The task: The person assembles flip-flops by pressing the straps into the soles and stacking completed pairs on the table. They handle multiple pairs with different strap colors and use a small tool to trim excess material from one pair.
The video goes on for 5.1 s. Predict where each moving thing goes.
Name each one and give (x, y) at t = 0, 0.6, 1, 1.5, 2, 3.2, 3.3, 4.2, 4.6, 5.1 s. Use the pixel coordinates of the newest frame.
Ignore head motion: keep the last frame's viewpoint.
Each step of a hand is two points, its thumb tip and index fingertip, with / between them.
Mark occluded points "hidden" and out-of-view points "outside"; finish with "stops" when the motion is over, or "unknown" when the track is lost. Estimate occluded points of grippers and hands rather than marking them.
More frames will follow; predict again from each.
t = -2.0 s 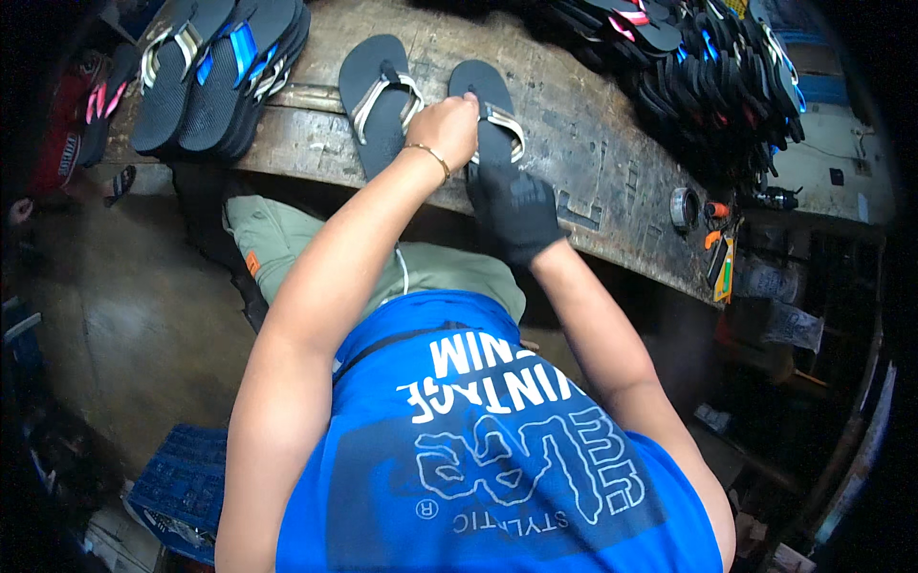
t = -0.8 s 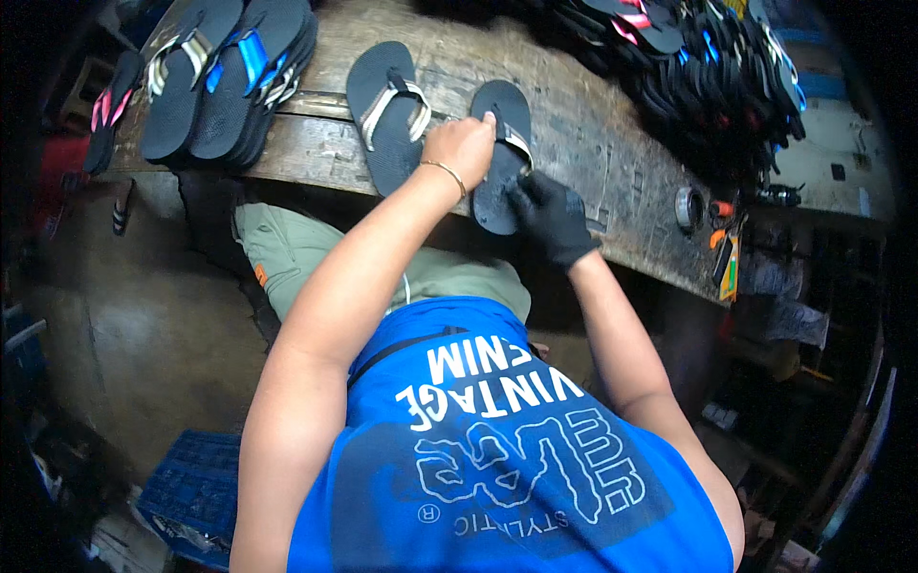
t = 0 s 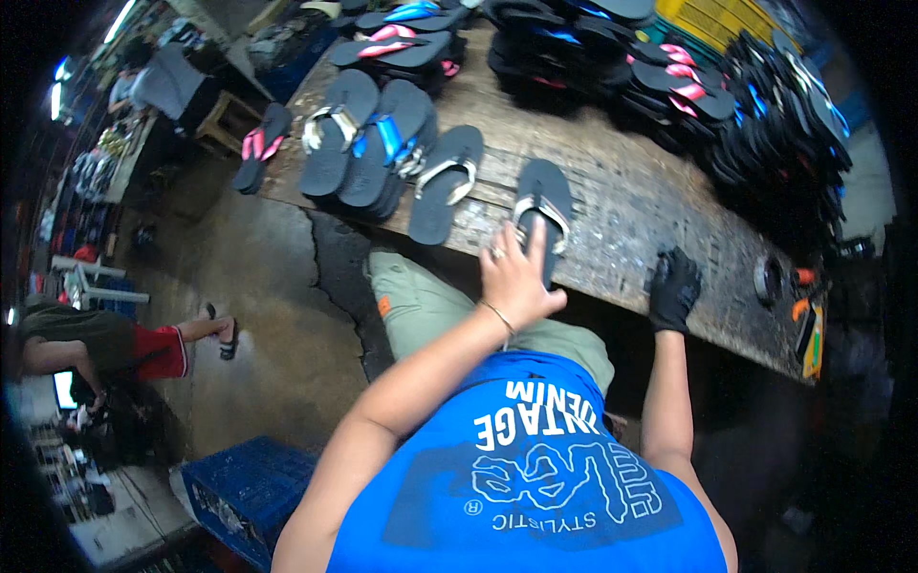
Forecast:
black flip-flop with beige straps: (542, 218) (448, 172) (357, 90) (332, 143) stops
black flip-flop with beige straps: (445, 183) (441, 190) (366, 104) hidden hidden hidden hidden hidden hidden hidden
black flip-flop with pink straps: (261, 148) (261, 148) (261, 148) (264, 131) (284, 241) (527, 209) (528, 210) (531, 204) (530, 198) (518, 200)
black flip-flop with pink straps: hidden hidden hidden (260, 136) (286, 236) (592, 220) stops
left hand: (549, 285)/(533, 215) (453, 233)/(427, 185) (362, 179)/(335, 136) (266, 132)/(236, 113) (297, 268)/(297, 258) (508, 204)/(490, 174) (517, 203)/(506, 168) (507, 206)/(519, 194) (506, 201)/(518, 193) (462, 198)/(466, 198)
right hand: (663, 261)/(670, 251) (664, 261)/(670, 248) (667, 260)/(673, 249) (668, 264)/(681, 257) (661, 265)/(668, 262) (561, 243)/(566, 226) (548, 247)/(554, 234) (530, 229)/(543, 228) (511, 226)/(519, 221) (776, 295)/(785, 294)

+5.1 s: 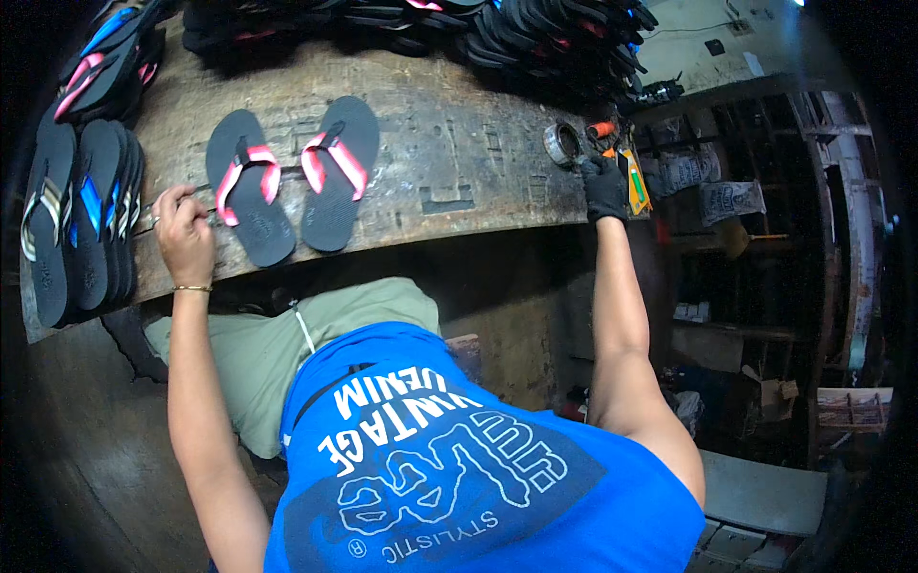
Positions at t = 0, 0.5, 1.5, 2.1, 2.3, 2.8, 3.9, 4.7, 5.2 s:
black flip-flop with pink straps: (250, 186) (250, 186) (260, 184) (224, 190) stops
small dark wiping pad: hidden hidden (292, 235) (434, 201) (435, 204) (362, 246) hidden hidden (465, 114)
left hand: (194, 217)/(196, 215) (213, 206)/(195, 171) (240, 192)/(227, 164) (291, 158)/(272, 132) (324, 154)/(309, 146) (325, 178)/(323, 152) (326, 172)/(322, 161) (350, 177)/(349, 160) (327, 307)/(320, 279)
right hand: (580, 157)/(589, 153) (565, 145)/(571, 139) (294, 223)/(303, 214) (440, 194)/(442, 184) (440, 206)/(446, 189) (357, 239)/(366, 227) (351, 207)/(363, 202) (394, 211)/(400, 200) (455, 186)/(477, 159)

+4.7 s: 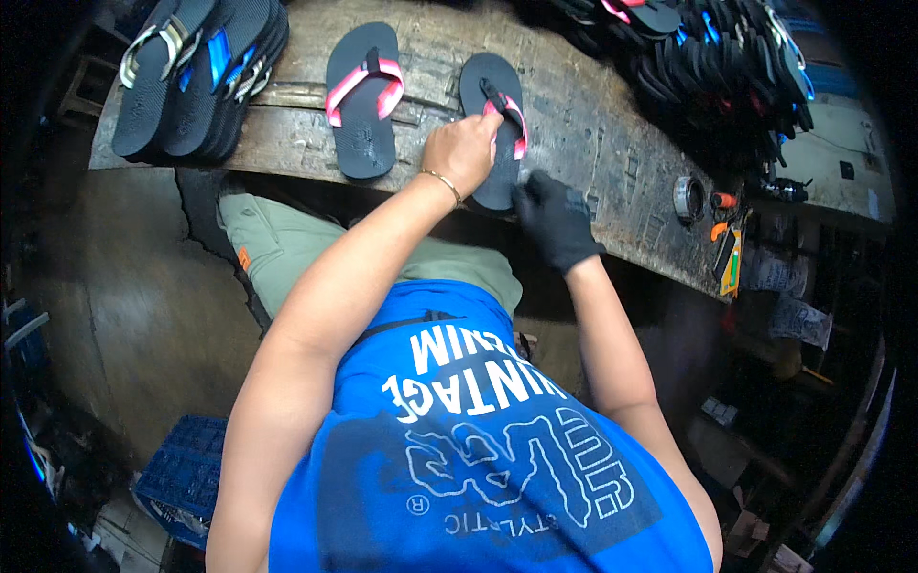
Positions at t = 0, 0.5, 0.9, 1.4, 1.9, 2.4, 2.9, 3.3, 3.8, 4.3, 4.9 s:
black flip-flop with pink straps: (363, 99) (363, 99) (363, 99) (363, 99) (364, 87) (343, 63) (320, 99) (344, 106) (350, 86) (346, 97) (346, 97)
black flip-flop with pink straps: (492, 129) (494, 130) (494, 130) (494, 130) (494, 130) (494, 130) (494, 130) (494, 130) (494, 130) (485, 130) (471, 211)
small thread snips: hidden hidden hidden hidden hidden (479, 195) (409, 174) (423, 175) (576, 212) (659, 241) (558, 179)
left hand: (491, 139)/(496, 123) (421, 251)/(426, 221) (305, 134)/(283, 95) (293, 120)/(268, 90) (346, 93)/(323, 85) (310, 86)/(309, 61) (298, 126)/(294, 100) (320, 129)/(323, 104) (351, 105)/(313, 56) (467, 121)/(457, 104) (457, 192)/(455, 185)
right hand: (519, 190)/(528, 183) (581, 192)/(611, 177) (564, 189)/(584, 177) (669, 231)/(685, 225) (666, 239)/(673, 234) (484, 211)/(482, 182) (422, 193)/(408, 181) (440, 184)/(422, 170) (649, 233)/(650, 219) (657, 251)/(662, 237) (566, 199)/(564, 175)

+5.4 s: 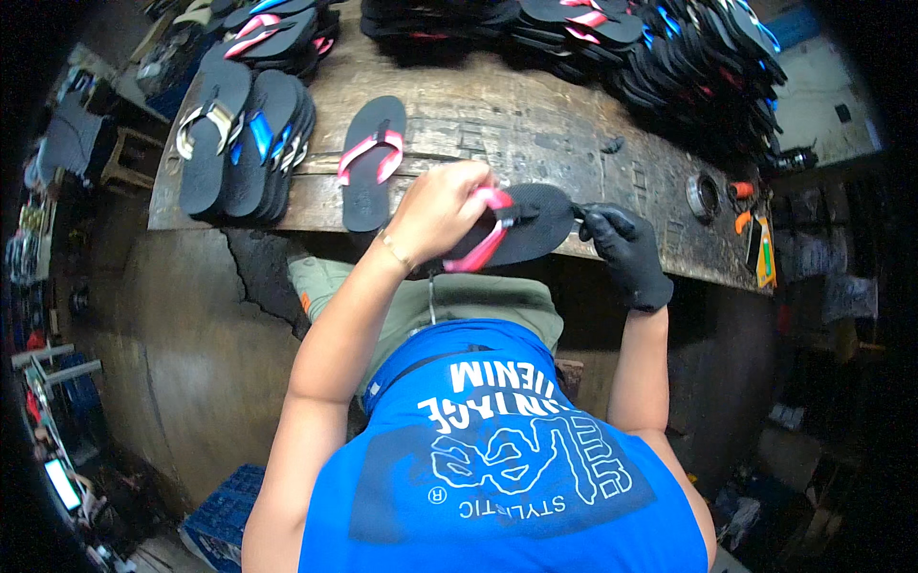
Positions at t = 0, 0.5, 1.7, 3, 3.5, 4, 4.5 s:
black flip-flop with pink straps: (372, 162) (373, 147) (483, 197) (489, 228) (452, 168) (480, 191) (437, 130)
black flip-flop with pink straps: (491, 229) (469, 189) stops
small thread snips: (578, 211) (654, 238) (569, 179) (574, 208) (593, 192) hidden hidden
left hand: (486, 195)/(484, 185) (397, 181)/(366, 143) (454, 243)/(467, 182) (461, 249)/(474, 247) (417, 190)/(432, 160) (430, 232)/(449, 183) (414, 192)/(410, 145)
right hand: (587, 221)/(578, 212) (658, 242)/(652, 233) (567, 199)/(567, 175) (588, 240)/(575, 212) (610, 224)/(599, 210) (828, 279)/(834, 272) (615, 212)/(631, 194)

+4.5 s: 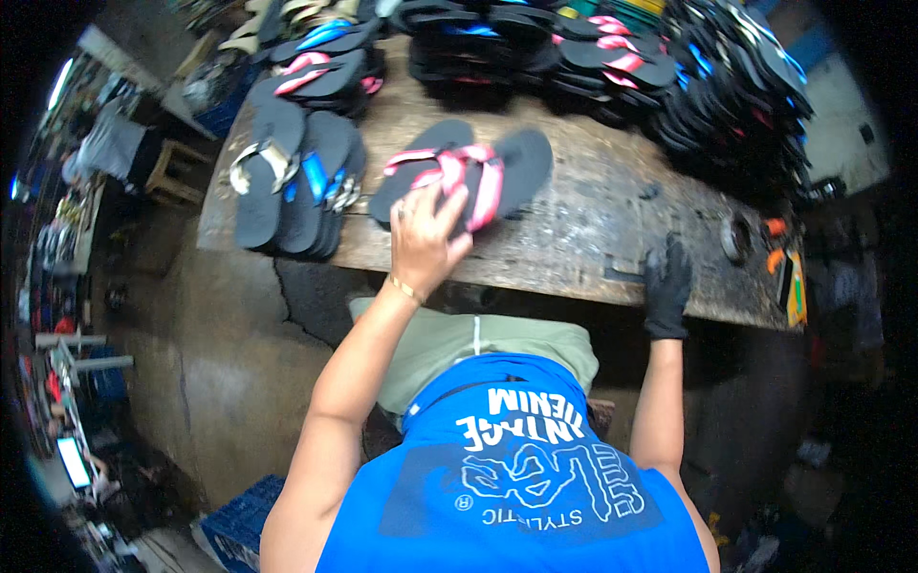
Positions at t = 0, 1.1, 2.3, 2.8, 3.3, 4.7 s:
black flip-flop with pink straps: (485, 183) (342, 214) (342, 214) (342, 214) hidden hidden
left hand: (461, 238)/(458, 193) (356, 229)/(323, 197) (447, 250)/(409, 211) (426, 243)/(413, 261) (163, 290)/(175, 296) (422, 295)/(422, 272)
right hand: (651, 257)/(666, 239) (631, 264)/(638, 252) (538, 269)/(535, 266) (432, 302)/(422, 268) (452, 368)/(411, 349) (667, 315)/(698, 313)

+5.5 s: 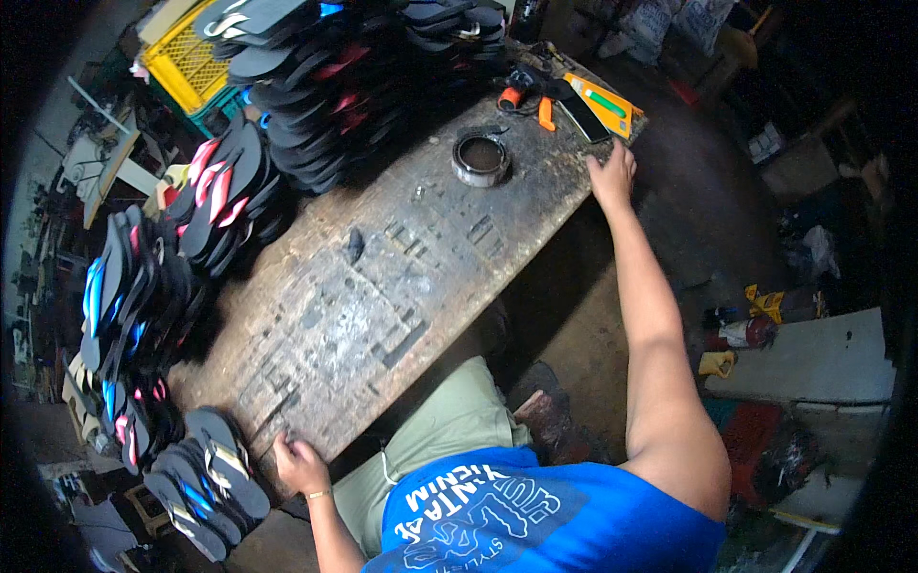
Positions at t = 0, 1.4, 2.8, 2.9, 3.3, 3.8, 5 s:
round black lid: hidden hidden (472, 61) (472, 61) (492, 45) (532, 106) (488, 170)
left hand: (292, 444)/(283, 432) (475, 406)/(462, 395) (616, 255)/(598, 250) (618, 260)/(599, 254) (619, 260)/(600, 257) (591, 265)/(574, 257) (542, 370)/(524, 359)
right hand: (587, 161)/(616, 141) (496, 96)/(503, 83) (478, 75)/(467, 32) (478, 75)/(466, 33) (493, 63)/(484, 21) (543, 133)/(515, 72) (499, 199)/(472, 125)

